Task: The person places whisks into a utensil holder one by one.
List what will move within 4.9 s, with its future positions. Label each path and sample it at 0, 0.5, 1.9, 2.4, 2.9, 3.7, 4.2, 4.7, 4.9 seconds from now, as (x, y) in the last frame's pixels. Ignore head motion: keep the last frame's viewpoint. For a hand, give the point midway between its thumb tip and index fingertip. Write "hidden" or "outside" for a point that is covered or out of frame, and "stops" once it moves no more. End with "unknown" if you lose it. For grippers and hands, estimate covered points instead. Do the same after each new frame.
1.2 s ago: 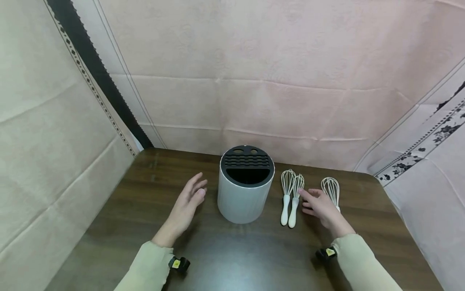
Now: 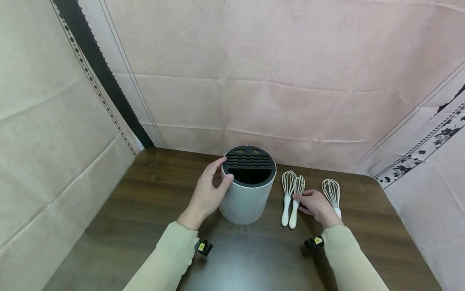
white whisk: (296, 200) (297, 201) (318, 175) (320, 164) (303, 162) (271, 170) (263, 174) (252, 178) (248, 181)
right hand: (295, 196) (298, 196) (318, 171) (321, 162) (306, 159) (275, 166) (269, 169) stops

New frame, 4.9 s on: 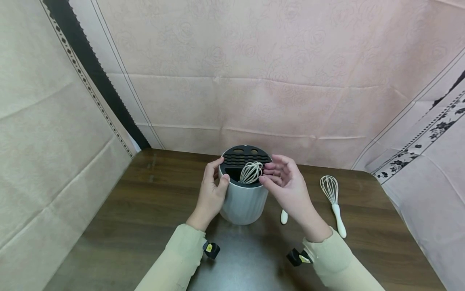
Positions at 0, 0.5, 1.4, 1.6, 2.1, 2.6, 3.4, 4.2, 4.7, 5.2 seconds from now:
white whisk: (285, 213) (285, 213) (285, 213) (285, 213) (285, 213) (287, 194) (288, 195) (289, 195) (289, 196) (295, 192)
right hand: (265, 168) (280, 166) (294, 171) (293, 174) (291, 182) (287, 190) (285, 191) (286, 191) (287, 191) (293, 186)

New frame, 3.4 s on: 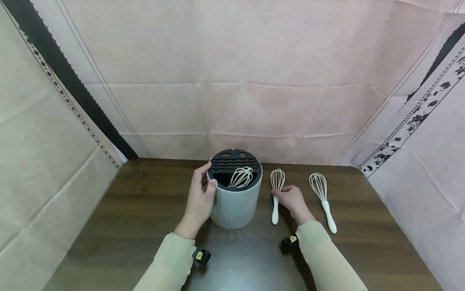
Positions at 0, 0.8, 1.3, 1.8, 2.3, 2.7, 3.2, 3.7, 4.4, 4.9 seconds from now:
white whisk: (276, 196) (278, 195) (278, 196) (284, 192) (292, 174) (298, 165) (303, 158) (297, 151) (259, 151) (247, 157)
right hand: (275, 191) (276, 192) (277, 191) (282, 186) (292, 167) (302, 159) (307, 152) (302, 145) (265, 144) (252, 149)

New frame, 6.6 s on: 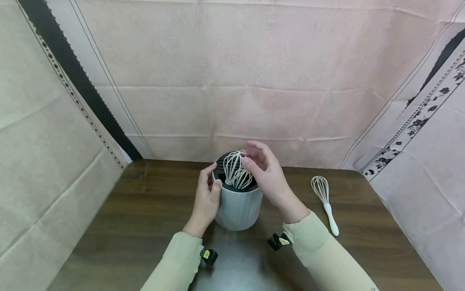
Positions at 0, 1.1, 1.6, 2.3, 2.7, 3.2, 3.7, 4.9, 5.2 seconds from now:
white whisk: (326, 204) (326, 204) (326, 204) (326, 204) (326, 204) (323, 204) (314, 188) (296, 163) (297, 159)
right hand: (242, 153) (289, 164) (306, 176) (323, 188) (323, 194) (323, 200) (316, 180) (306, 157) (310, 155)

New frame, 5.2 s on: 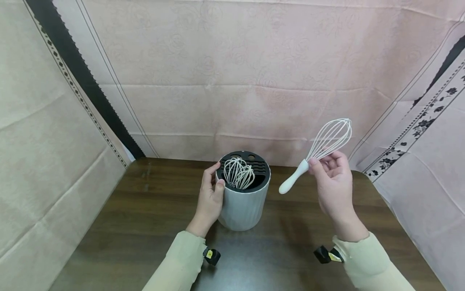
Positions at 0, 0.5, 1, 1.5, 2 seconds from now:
white whisk: (307, 160) (305, 155) (292, 158) (275, 163) (268, 169)
right hand: (315, 155) (315, 151) (301, 153) (284, 158) (274, 166)

